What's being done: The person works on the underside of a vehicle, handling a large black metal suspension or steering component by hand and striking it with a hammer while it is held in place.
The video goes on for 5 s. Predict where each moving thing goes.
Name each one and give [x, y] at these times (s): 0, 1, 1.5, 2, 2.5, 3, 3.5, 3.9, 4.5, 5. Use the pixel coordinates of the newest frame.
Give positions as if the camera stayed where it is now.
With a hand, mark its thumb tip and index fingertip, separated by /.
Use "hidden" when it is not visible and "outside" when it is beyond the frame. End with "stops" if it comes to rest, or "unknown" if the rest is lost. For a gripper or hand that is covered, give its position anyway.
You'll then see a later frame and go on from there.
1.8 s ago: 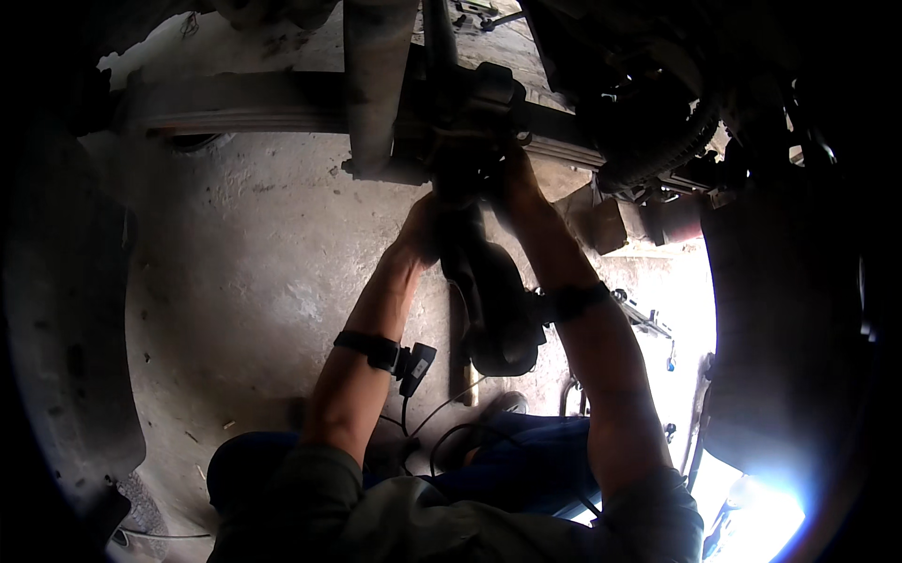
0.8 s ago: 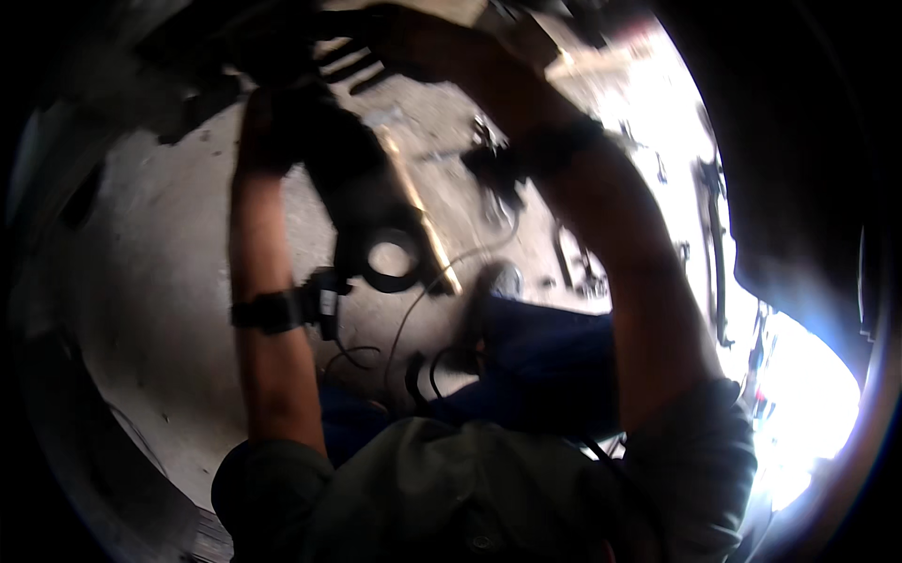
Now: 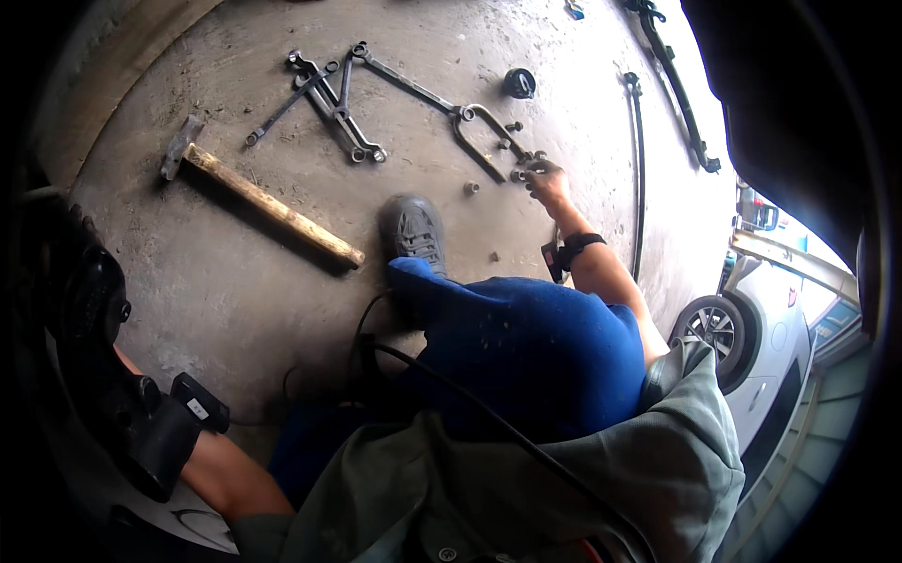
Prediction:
black metal axle beam with eye end: [96, 345] [169, 244] [178, 177] [172, 173] [171, 169] [178, 157] [175, 165] [177, 163] [167, 174] [176, 167]
left hand: [54, 246]/[65, 223] [86, 238]/[84, 224] [87, 172]/[95, 162] [90, 182]/[91, 171] [82, 175]/[87, 162] [84, 157]/[90, 145] [86, 169]/[93, 159] [87, 166]/[92, 159] [81, 180]/[86, 168] [87, 176]/[91, 164]

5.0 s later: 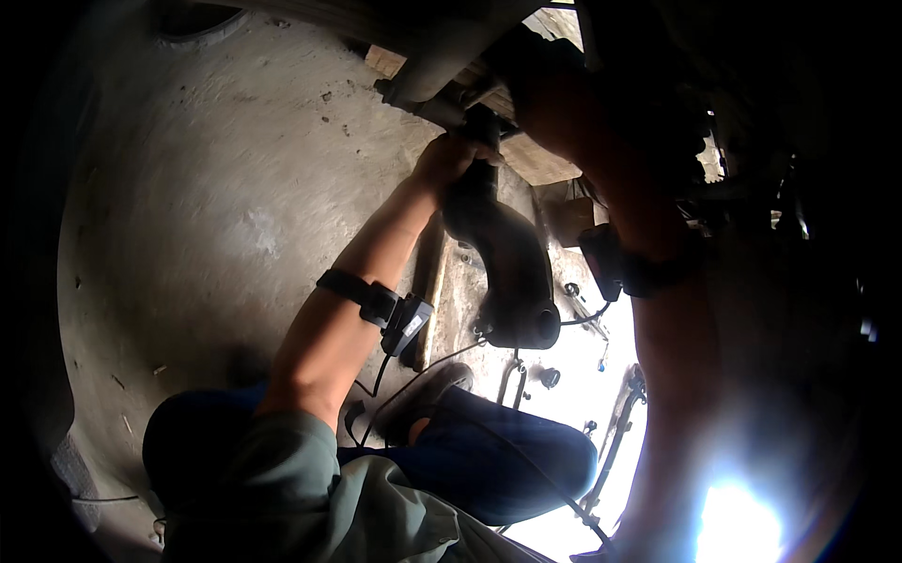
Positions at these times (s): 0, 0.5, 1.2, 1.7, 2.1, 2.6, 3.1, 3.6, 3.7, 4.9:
black metal axle beam with eye end: [503, 243] [505, 248] [492, 245] [492, 243] [502, 252] [473, 253] [469, 251] [453, 239] [460, 241] [492, 249]
wooden-handled hammer: [435, 279] [435, 279] [435, 279] [435, 279] [435, 279] [435, 279] [435, 279] [468, 292] [460, 299] [778, 147]
left hand: [490, 160]/[486, 154] [492, 163]/[489, 158] [462, 137]/[483, 147] [478, 144]/[497, 146] [496, 151]/[505, 156] [481, 147]/[489, 150] [482, 141]/[503, 147] [463, 142]/[472, 144] [474, 147]/[488, 147] [484, 151]/[496, 143]
right hand: [513, 73]/[509, 59] [545, 89]/[538, 75] [517, 259]/[505, 247] [501, 277]/[481, 272] [519, 293]/[499, 287] [513, 226]/[490, 229] [469, 259]/[471, 264] [422, 275]/[440, 273] [422, 278]/[433, 280] [595, 237]/[623, 216]

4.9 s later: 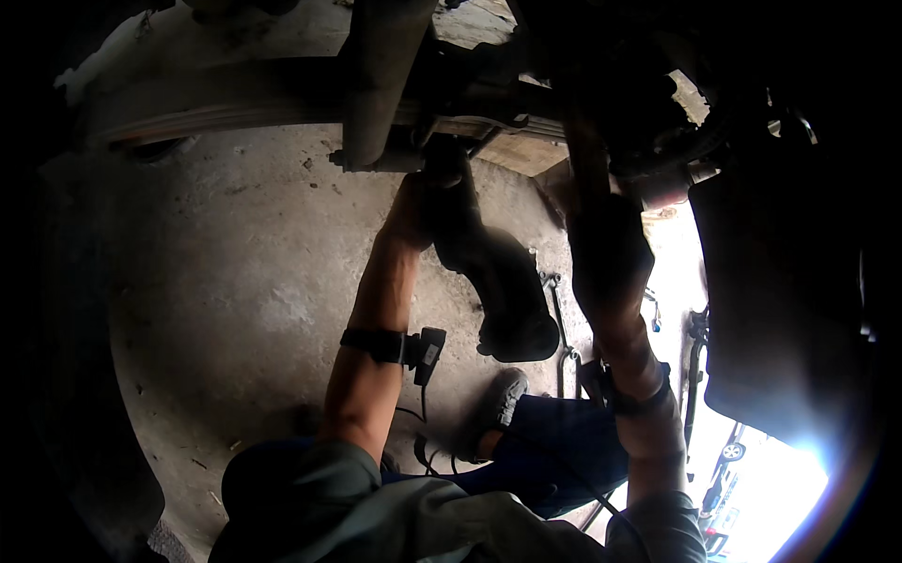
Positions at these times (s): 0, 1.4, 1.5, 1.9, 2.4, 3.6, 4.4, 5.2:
black metal axle beam with eye end: [490, 260] [497, 264] [498, 261] [492, 263] [490, 266] [446, 252] [453, 251] [447, 259]
wooden-handled hammer: [588, 162] [513, 146] [506, 150] [518, 158] [565, 213] [509, 251] [512, 283] [489, 333]
left hand: [451, 175]/[462, 161] [456, 178]/[465, 159] [453, 176]/[462, 159] [446, 171]/[456, 161] [440, 169]/[449, 172] [439, 180]/[425, 151] [441, 176]/[426, 145] [428, 178]/[418, 154]
right hand: [574, 223]/[592, 193] [551, 189]/[555, 184] [553, 185]/[556, 182] [544, 181]/[548, 166] [536, 261]/[548, 264] [449, 259]/[447, 266] [464, 259]/[451, 262] [457, 295]/[451, 299]

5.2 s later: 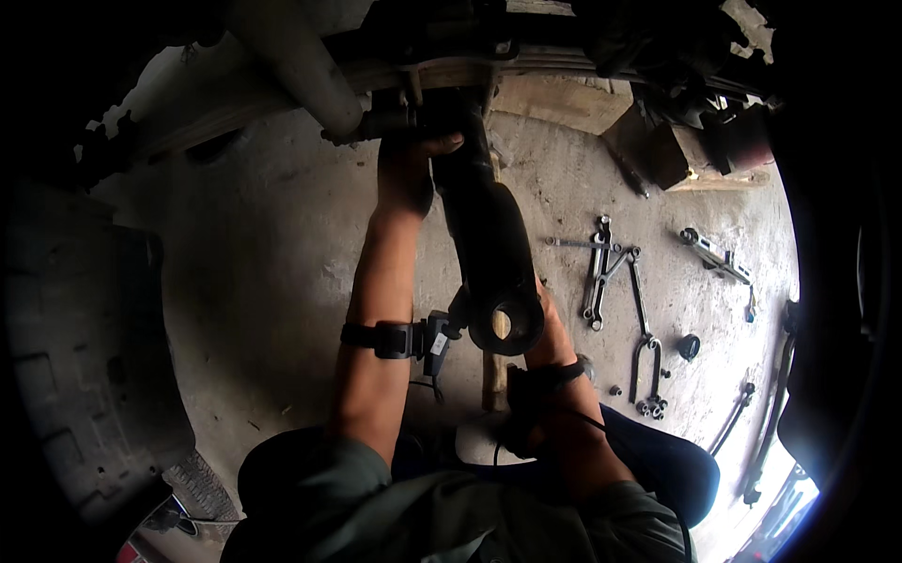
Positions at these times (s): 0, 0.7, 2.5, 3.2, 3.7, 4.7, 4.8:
black metal axle beam with eye end: [485, 229] [483, 229] [510, 224] [537, 221] stops
wooden-handled hammer: [498, 317] [500, 315] [376, 385] stops
left hand: [452, 141]/[442, 117] [459, 138]/[440, 102] [469, 138]/[474, 118] [491, 133]/[486, 111] [503, 131]/[496, 109] stops
right hand: [497, 270]/[491, 275] [487, 242]/[486, 247] [420, 47]/[411, 26] [431, 39]/[419, 31] [462, 34]/[439, 23] [440, 38]/[432, 26] [438, 40]/[438, 27]

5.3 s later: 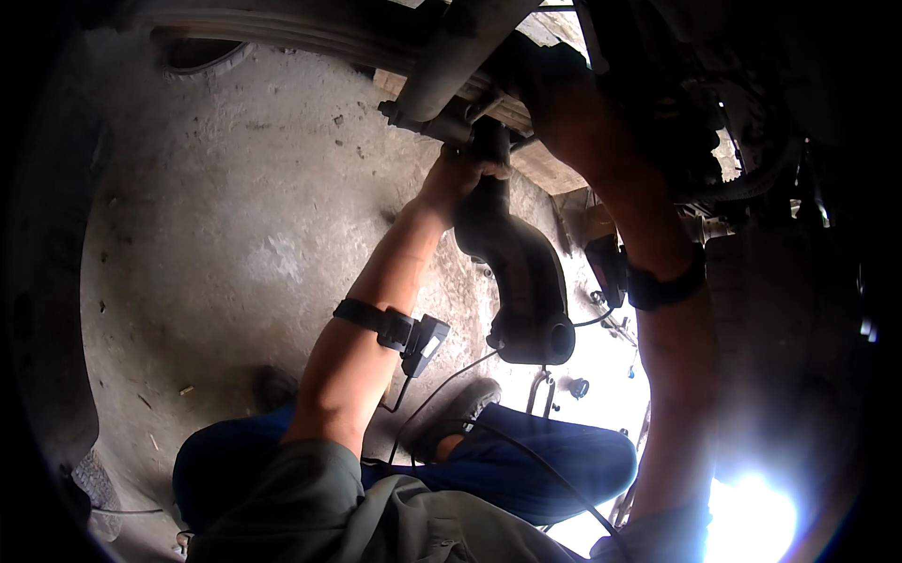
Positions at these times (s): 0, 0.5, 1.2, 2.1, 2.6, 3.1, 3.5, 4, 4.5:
black metal axle beam with eye end: [516, 255] [515, 254] [515, 255] [508, 262] [481, 242] [432, 226] [451, 238] [470, 247] [455, 233]
left hand: [498, 174]/[500, 156] [501, 174]/[503, 152] [499, 171]/[498, 148] [503, 168]/[502, 154] [492, 173]/[465, 199] [504, 81]/[503, 55] [510, 83]/[505, 62] [512, 86]/[514, 71] [512, 79]/[510, 63]
right hand: [519, 87]/[527, 75] [524, 85]/[524, 61] [537, 93]/[525, 71] [514, 93]/[527, 81] [534, 167]/[542, 153] [513, 142]/[470, 130] [526, 144]/[469, 124] [530, 146]/[471, 125] [522, 143]/[464, 126]

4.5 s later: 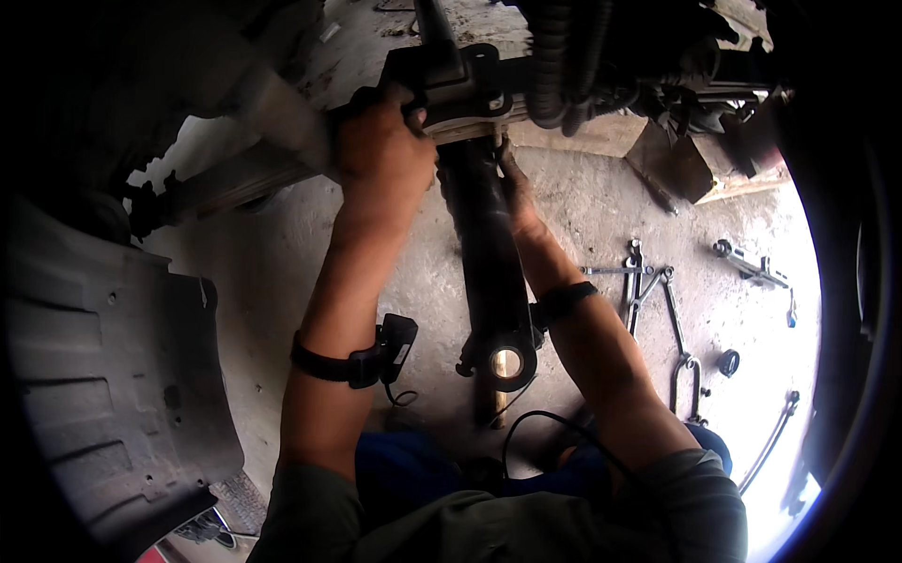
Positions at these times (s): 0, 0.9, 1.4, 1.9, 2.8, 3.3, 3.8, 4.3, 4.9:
black metal axle beam with eye end: [489, 258] [470, 276] [467, 271] [467, 272] [456, 277] [451, 278] [456, 274] stops
left hand: [421, 110]/[409, 100] [411, 112]/[395, 105] [384, 122]/[382, 124] [401, 113]/[393, 105] [400, 124]/[383, 97] [425, 118]/[388, 97] [401, 118]/[362, 99] [406, 112]/[373, 97] [411, 118]/[390, 110]

